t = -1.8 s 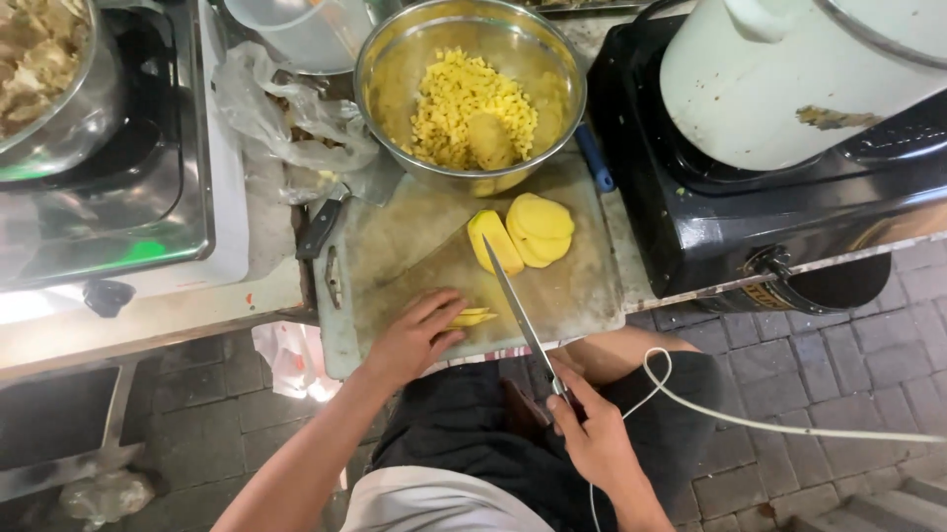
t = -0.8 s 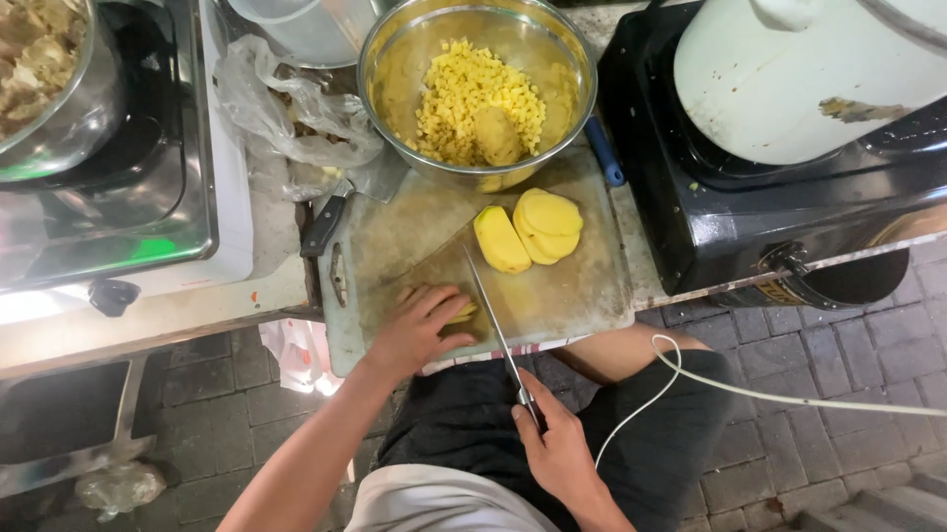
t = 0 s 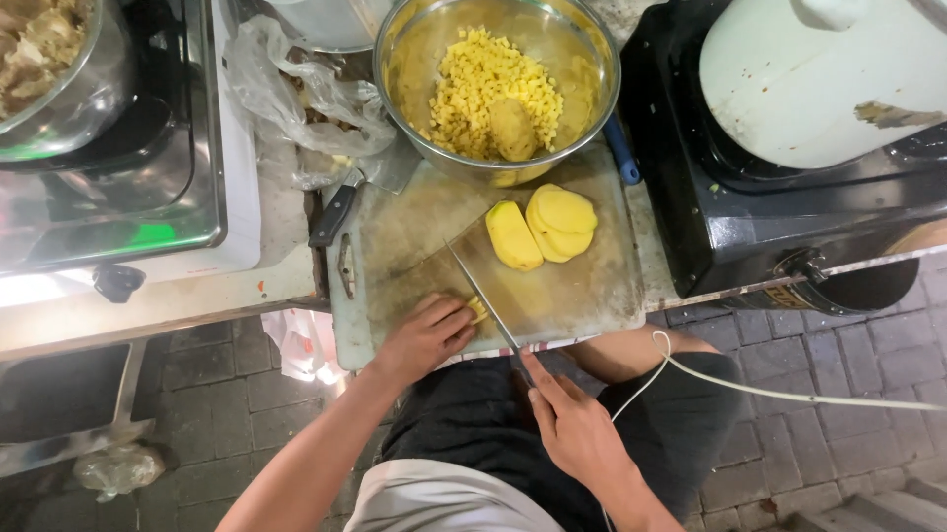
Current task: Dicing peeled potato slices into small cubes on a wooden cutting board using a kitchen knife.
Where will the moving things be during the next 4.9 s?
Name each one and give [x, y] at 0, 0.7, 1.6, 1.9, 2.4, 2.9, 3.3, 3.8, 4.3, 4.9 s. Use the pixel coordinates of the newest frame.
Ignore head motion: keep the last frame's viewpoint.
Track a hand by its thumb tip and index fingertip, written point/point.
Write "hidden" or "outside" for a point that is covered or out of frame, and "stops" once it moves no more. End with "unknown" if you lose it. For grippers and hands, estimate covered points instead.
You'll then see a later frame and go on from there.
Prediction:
large kitchen knife: [503, 331] [497, 325] [490, 316] [485, 321] [482, 320] [478, 310] [472, 317] [468, 319] [464, 312] [458, 303]
left hand: [476, 327]/[474, 320] [475, 324]/[472, 314] [474, 327]/[472, 320] [476, 324]/[473, 317] [469, 331]/[464, 325] [469, 326]/[465, 321] [467, 328]/[463, 321] [458, 329]/[454, 325] [457, 332]/[455, 326] [456, 341]/[453, 336]
right hand: [534, 398]/[525, 350] [528, 386]/[516, 342] [519, 379]/[509, 332] [515, 379]/[504, 334] [517, 385]/[505, 339] [509, 372]/[496, 327] [506, 376]/[488, 334] [505, 377]/[487, 333] [500, 368]/[483, 331] [493, 360]/[475, 322]

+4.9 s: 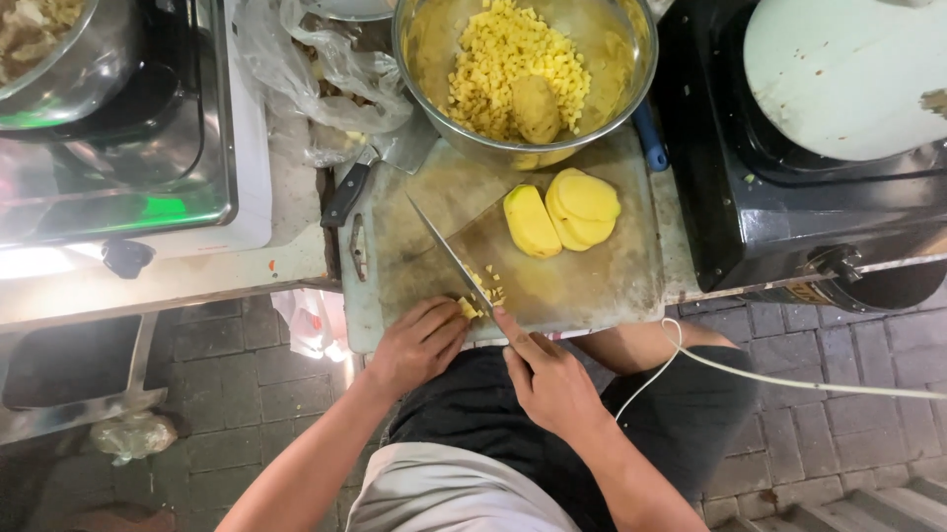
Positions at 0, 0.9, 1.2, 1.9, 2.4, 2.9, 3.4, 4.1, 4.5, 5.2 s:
large kitchen knife: [476, 293] [472, 298] [466, 298] [453, 295] [455, 300] [453, 298] [448, 297] [443, 297] [442, 289] [478, 277]
left hand: [472, 331]/[470, 325] [464, 318]/[464, 317] [465, 318]/[462, 318] [462, 321]/[463, 316] [458, 322]/[458, 317] [456, 325]/[458, 319] [460, 323]/[458, 319] [455, 323]/[453, 319] [444, 323]/[444, 318] [450, 308]/[454, 301]
right hand: [511, 352]/[494, 312] [508, 355]/[491, 315] [497, 357]/[479, 320] [484, 342]/[465, 306] [493, 355]/[475, 317] [491, 352]/[472, 314] [482, 345]/[463, 310] [480, 349]/[462, 314] [482, 343]/[463, 306] [520, 342]/[507, 302]

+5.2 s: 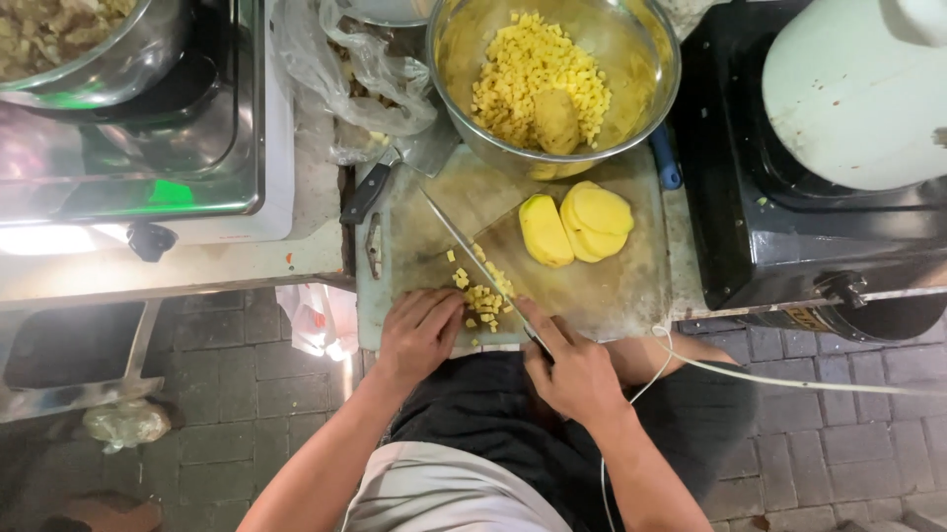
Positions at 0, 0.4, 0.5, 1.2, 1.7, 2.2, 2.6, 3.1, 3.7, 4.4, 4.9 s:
large kitchen knife: [491, 278] [492, 306] [499, 305] [605, 370] [597, 354] [571, 353] [544, 356] [517, 330] [495, 337] [505, 297] [587, 383]
first bunch of potato strips: [482, 297] [485, 288] [483, 288] [496, 292] [502, 292] [502, 286] [504, 287] hidden hidden [479, 182] hidden
left hand: [463, 306]/[467, 300] [524, 333]/[559, 313] [526, 329]/[556, 314] [468, 273]/[472, 245] [529, 336]/[490, 246] [486, 282]/[500, 258] [487, 280]/[499, 264] [535, 273]/[510, 229] [505, 265]/[498, 235] [463, 160]/[462, 127] [566, 31]/outside
right hand: [530, 345]/[519, 304] [541, 374]/[567, 361] [550, 381]/[574, 364] [646, 431]/[646, 410] [635, 404]/[630, 389] [601, 402]/[598, 387] [567, 407]/[565, 396] [530, 382]/[533, 374] [498, 361]/[496, 355] [509, 396]/[517, 358] [589, 434]/[582, 439]

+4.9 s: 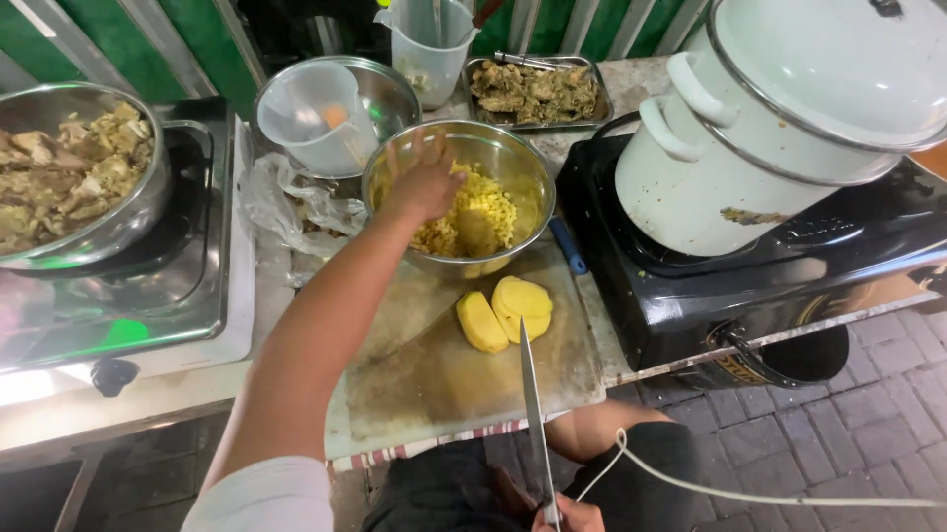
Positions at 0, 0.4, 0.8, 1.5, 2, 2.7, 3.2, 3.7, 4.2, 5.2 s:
large kitchen knife: [540, 458] [559, 454] [556, 454] [552, 449] [550, 407] [503, 414] [499, 422] [486, 393] [489, 379] [475, 384]
oblong stack of potato slices: [481, 321] [481, 321] [488, 323] [475, 352] [471, 394] [468, 385] [469, 382] [467, 384] [467, 387] [463, 376]
left hand: [465, 175]/[455, 153] [448, 193]/[448, 191] [511, 354]/[503, 301] [501, 381]/[474, 311] [495, 428]/[471, 359] [480, 403]/[481, 386] [483, 395]/[482, 380] [481, 398]/[482, 381] [478, 413]/[479, 392] [479, 396]/[477, 379]
right hand: [550, 511]/[544, 518] outside/[571, 509] [555, 520]/[564, 499] [550, 513]/[556, 494] [562, 481]/[565, 435] [530, 483]/[521, 433] [529, 499]/[522, 444] [504, 448]/[500, 404] [511, 426]/[501, 390] [491, 439]/[487, 397]

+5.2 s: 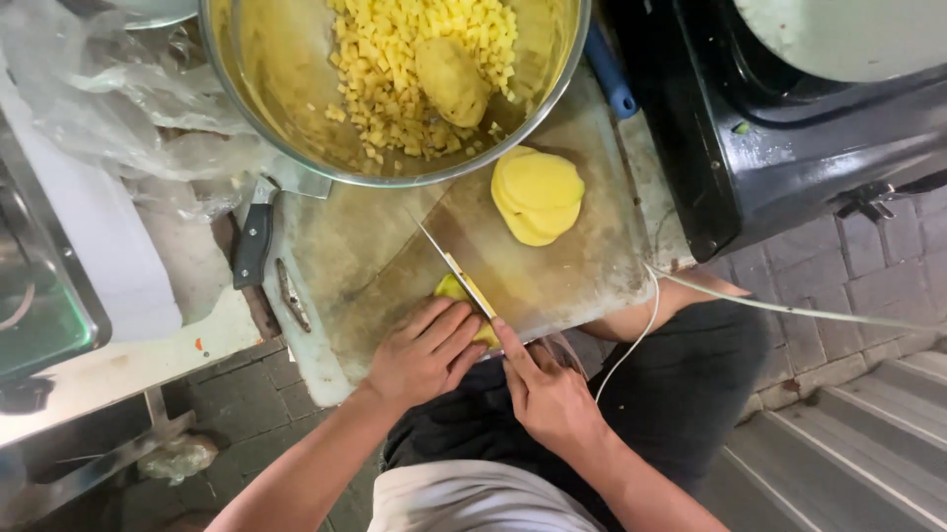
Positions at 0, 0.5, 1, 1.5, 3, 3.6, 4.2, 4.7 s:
large kitchen knife: [482, 306] [485, 328] [480, 320] [483, 323] [570, 412] [571, 415] [580, 397] [572, 393]
second bunch of potato strips: hidden hidden [501, 351] [501, 351] [528, 318] [509, 288] [523, 273] [512, 269]
left hand: [486, 346]/[482, 320] [482, 360]/[478, 339] [482, 352]/[478, 329] [481, 359]/[475, 339] [487, 289]/[540, 279] [481, 266]/[492, 250] [490, 269]/[503, 247] [477, 268]/[491, 251]
right hand: [510, 370]/[500, 324] [522, 383]/[504, 335] [507, 375]/[488, 330] [513, 363]/[494, 317] [615, 467]/[611, 447] [608, 475]/[612, 451] [609, 465]/[613, 438] [602, 458]/[602, 427]

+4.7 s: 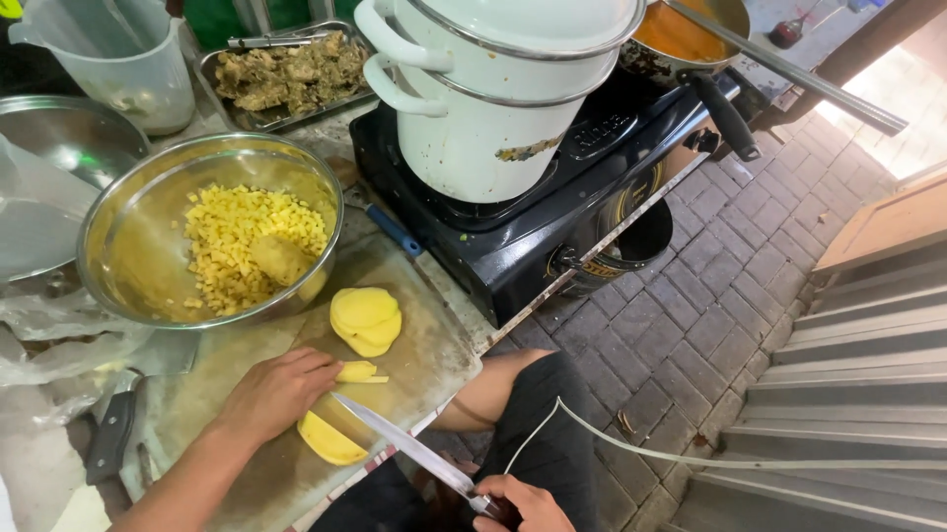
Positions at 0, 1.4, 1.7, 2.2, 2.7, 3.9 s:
large kitchen knife: [436, 465] [446, 448] [450, 446] [456, 451] [450, 454] [432, 430]
oblong stack of potato slices: [330, 439] [336, 448] [233, 417] [175, 405] stops
second bunch of potato strips: [352, 372] [332, 374] [332, 374] [348, 372] [358, 406] [351, 410]
left hand: [331, 387]/[340, 370] [316, 448]/[330, 441] [232, 437]/[230, 409] [340, 397]/[342, 359] [358, 427]/[351, 404] [360, 426]/[351, 413]
right hand: [475, 514]/[474, 490] [470, 503]/[475, 478] [474, 501]/[477, 478] [483, 508]/[482, 485] [481, 510]/[476, 478] [482, 498]/[463, 448]

